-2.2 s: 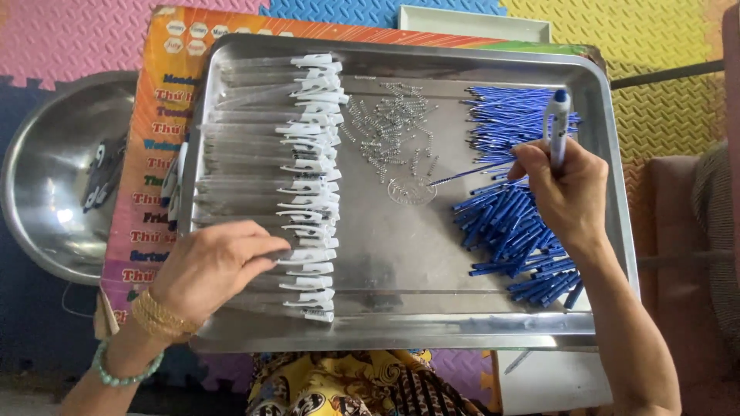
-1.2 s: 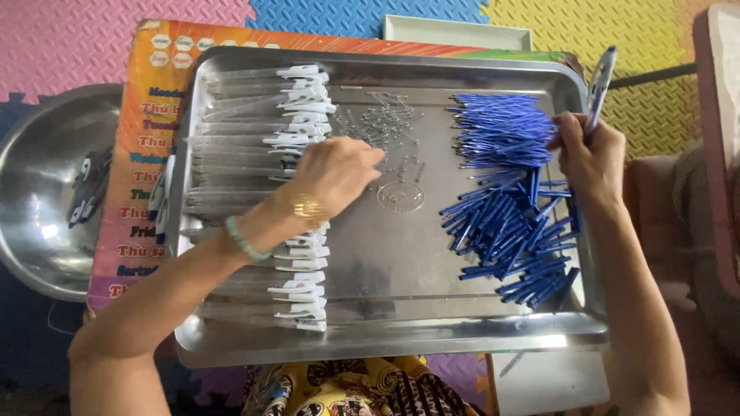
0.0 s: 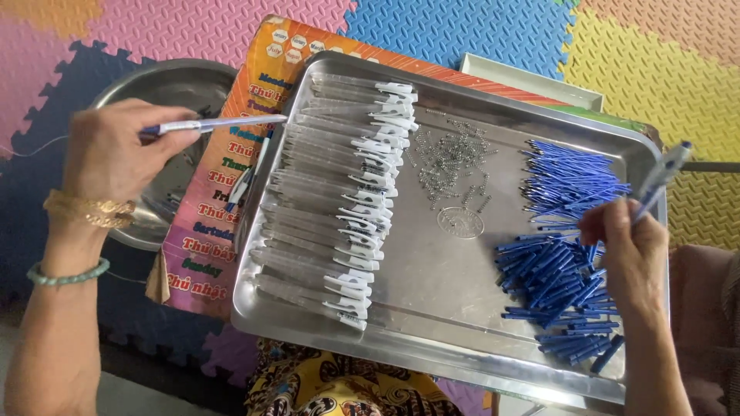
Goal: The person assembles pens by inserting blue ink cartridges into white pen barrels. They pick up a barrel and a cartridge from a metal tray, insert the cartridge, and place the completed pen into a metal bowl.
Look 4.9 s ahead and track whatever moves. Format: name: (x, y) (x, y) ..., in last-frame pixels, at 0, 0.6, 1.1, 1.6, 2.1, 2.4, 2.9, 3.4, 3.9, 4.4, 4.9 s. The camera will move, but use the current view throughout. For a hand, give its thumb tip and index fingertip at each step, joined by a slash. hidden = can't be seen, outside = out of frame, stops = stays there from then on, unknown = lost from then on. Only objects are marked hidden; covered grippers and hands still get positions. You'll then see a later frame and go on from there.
white and blue click pen: (653, 191) (585, 224) (561, 213) (555, 208) (526, 245) (607, 213) (602, 152) (581, 280) (547, 194) (556, 205) (552, 191)
clear pen barrel with white clip: (214, 122) (420, 193) (432, 204) (433, 206) (426, 211) (430, 211) (439, 259) (439, 221) (463, 200) (432, 172) (449, 179)
thin blue ink cartridge: hidden hidden hidden hidden hidden hidden hidden hidden hidden (493, 212) (522, 214)
left hand: (193, 134)/(189, 117) (414, 176)/(425, 147) (439, 209)/(452, 189) (442, 218)/(448, 191) (441, 216)/(438, 192) (438, 214)/(447, 190) (450, 262)/(495, 216) (445, 229)/(463, 213) (452, 203)/(474, 210) (427, 189)/(449, 178) (458, 208)/(477, 181)
right hand: (614, 197)/(580, 225) (496, 229)/(484, 245) (460, 206)/(474, 196) (459, 198)/(474, 196) (446, 206)/(463, 212) (506, 202)/(494, 196) (553, 178)/(547, 196) (565, 286)/(575, 277) (516, 203)/(486, 214) (521, 225)/(506, 222) (524, 211)/(511, 208)

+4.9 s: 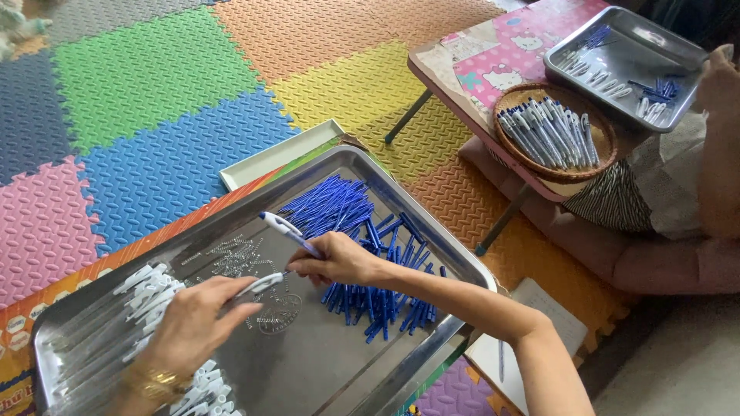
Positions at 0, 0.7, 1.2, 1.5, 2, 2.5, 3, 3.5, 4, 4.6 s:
white and blue click pen: (298, 239) (353, 184) (361, 189) (361, 186) (364, 189) (363, 191) (340, 200) (236, 342) (281, 274) (283, 261)
clear pen barrel with white clip: (231, 299) (211, 295) (187, 292) (114, 381) hidden hidden hidden hidden hidden hidden
clear pen barrel with white clip: hidden hidden hidden hidden hidden outside outside (193, 375) (216, 331) (235, 337)
thin blue ink cartridge: (298, 270) (342, 211) (349, 210) hidden hidden hidden hidden hidden hidden hidden
left hand: (259, 309)/(256, 277) (222, 299)/(232, 284) (211, 291)/(215, 293) (147, 379)/(141, 360) outside outside outside (205, 377)/(194, 348) (200, 326)/(200, 306) (237, 335)/(238, 304)
right hand: (292, 270)/(290, 272) (352, 210)/(361, 210) (363, 206)/(363, 200) (360, 203)/(362, 199) (360, 206)/(362, 203) (359, 208)/(361, 207) (338, 213)/(344, 202) (246, 370)/(258, 361) (261, 302)/(259, 312) (232, 314)/(239, 295)

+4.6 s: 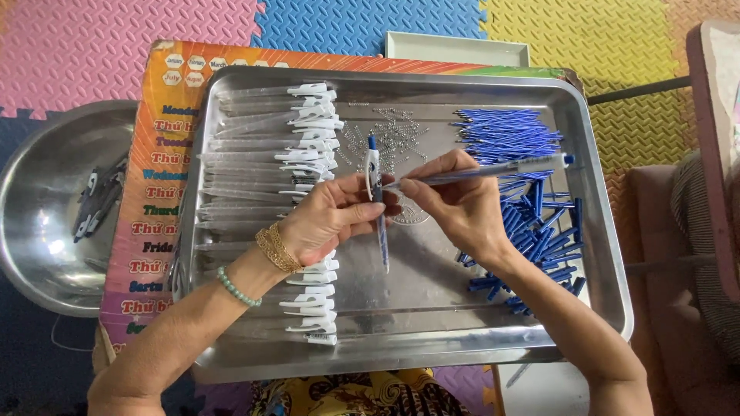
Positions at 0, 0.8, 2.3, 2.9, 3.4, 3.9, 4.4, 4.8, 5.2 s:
white and blue click pen: (483, 172) (477, 180) (422, 222) (446, 236) (424, 212) (454, 260) (546, 174) (545, 212) (494, 162)
clear pen barrel with white clip: (378, 206) (377, 209) (367, 262) (376, 265) (374, 258) (389, 252) (364, 226) (350, 208) (366, 202)
thin blue ink cartridge: hidden hidden hidden hidden hidden hidden (444, 222) (420, 201) (441, 200)
left hand: (384, 206)/(395, 179) (386, 212)/(390, 185) (388, 267)/(416, 227) (396, 265)/(440, 217) (388, 256)/(424, 226) (402, 255)/(438, 233) (379, 227)/(409, 213) (367, 214)/(393, 196) (386, 208)/(410, 193)
right hand: (402, 188)/(414, 174) (392, 187)/(404, 184) (422, 221)/(419, 215) (447, 234)/(443, 227) (432, 230)/(450, 240) (458, 252)/(453, 243) (513, 197)/(512, 250) (544, 228)/(559, 246) (469, 193)/(454, 196)

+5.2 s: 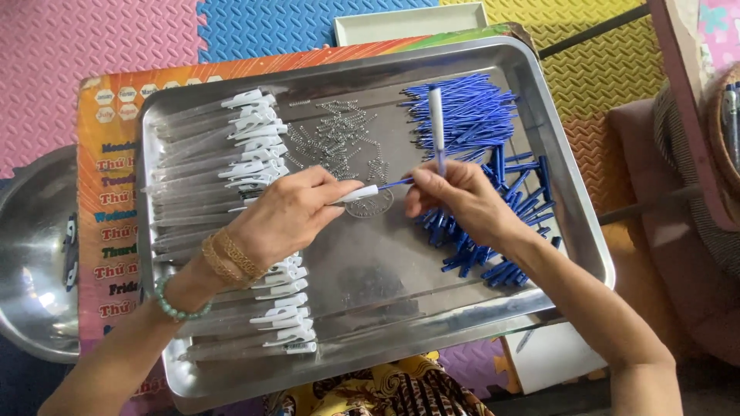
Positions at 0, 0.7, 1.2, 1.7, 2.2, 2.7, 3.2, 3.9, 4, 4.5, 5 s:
white and blue click pen: (438, 136) (429, 156) (522, 114) (567, 62) (483, 93) (462, 124) (505, 98) (386, 146) (382, 145) (382, 144) (387, 161)
clear pen barrel with white clip: (318, 202) (266, 156) (211, 112) (219, 102) hidden hidden hidden hidden hidden hidden hidden
clear pen barrel with white clip: hidden hidden hidden hidden hidden hidden (102, 271) (275, 201) (280, 200) (292, 194) (298, 202)
thin blue ink cartridge: (393, 185) (418, 163) (474, 152) (508, 104) hidden hidden hidden hidden hidden hidden hidden
left hand: (339, 204)/(361, 184) (295, 160)/(301, 159) (226, 118)/(229, 99) (249, 126)/(248, 95) (122, 212)/(104, 175) (149, 258)/(136, 234) (121, 293)/(110, 281) (279, 208)/(288, 180) (287, 206)/(294, 180) (303, 200)/(304, 171) (307, 203)/(310, 179)
right hand: (419, 172)/(407, 178) (439, 159)/(434, 149) (499, 127)/(494, 131) (540, 87)/(528, 106) (494, 107)/(491, 88) (469, 134)/(466, 117) (488, 114)/(484, 114) (305, 190)/(307, 176) (304, 187)/(308, 171) (294, 178)/(301, 165) (308, 185)/(315, 177)

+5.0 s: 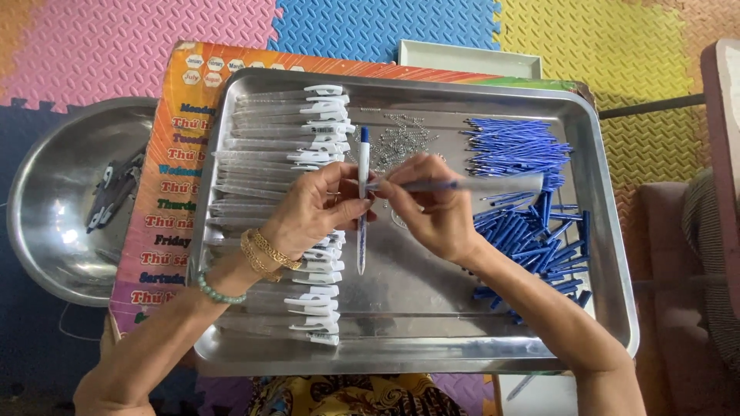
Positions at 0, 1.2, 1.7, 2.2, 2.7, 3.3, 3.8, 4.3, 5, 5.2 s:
white and blue click pen: (462, 184) (569, 158) (484, 153) (503, 153) (501, 164) (565, 144) (538, 163) (536, 161) (460, 149) (339, 160)
clear pen barrel with white clip: (363, 201) (368, 251) (380, 191) (344, 141) (286, 147) (289, 126) hidden hidden hidden hidden
thin blue ink cartridge: hidden hidden hidden (447, 177) (465, 175) (527, 155) hidden hidden hidden hidden
left hand: (373, 205)/(379, 182) (377, 252)/(408, 191) (394, 185)/(408, 187) (347, 138)/(355, 151) (296, 158)/(299, 144) (301, 156)/(310, 132) (164, 144)/(160, 115) (194, 176)/(192, 140) (203, 203)/(193, 165) (206, 227)/(186, 185)
right hand: (382, 188)/(389, 182) (535, 181)/(544, 203) (457, 168)/(424, 176) (473, 183)/(463, 181) (487, 177)/(486, 182) (554, 155)/(549, 151) (554, 176)/(536, 162) (537, 169)/(533, 153) (470, 159)/(451, 138) (362, 164)/(342, 151)

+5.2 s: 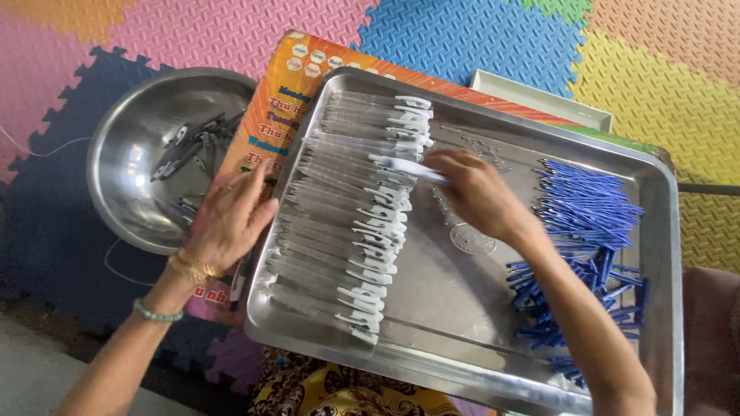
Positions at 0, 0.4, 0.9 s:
white and blue click pen: (419, 171) (322, 159) (333, 171)
left hand: (278, 204)/(273, 162) (292, 180)/(283, 143) (273, 248)/(266, 198)
right hand: (439, 180)/(424, 163) (350, 156)/(333, 149) (369, 167)/(344, 156)

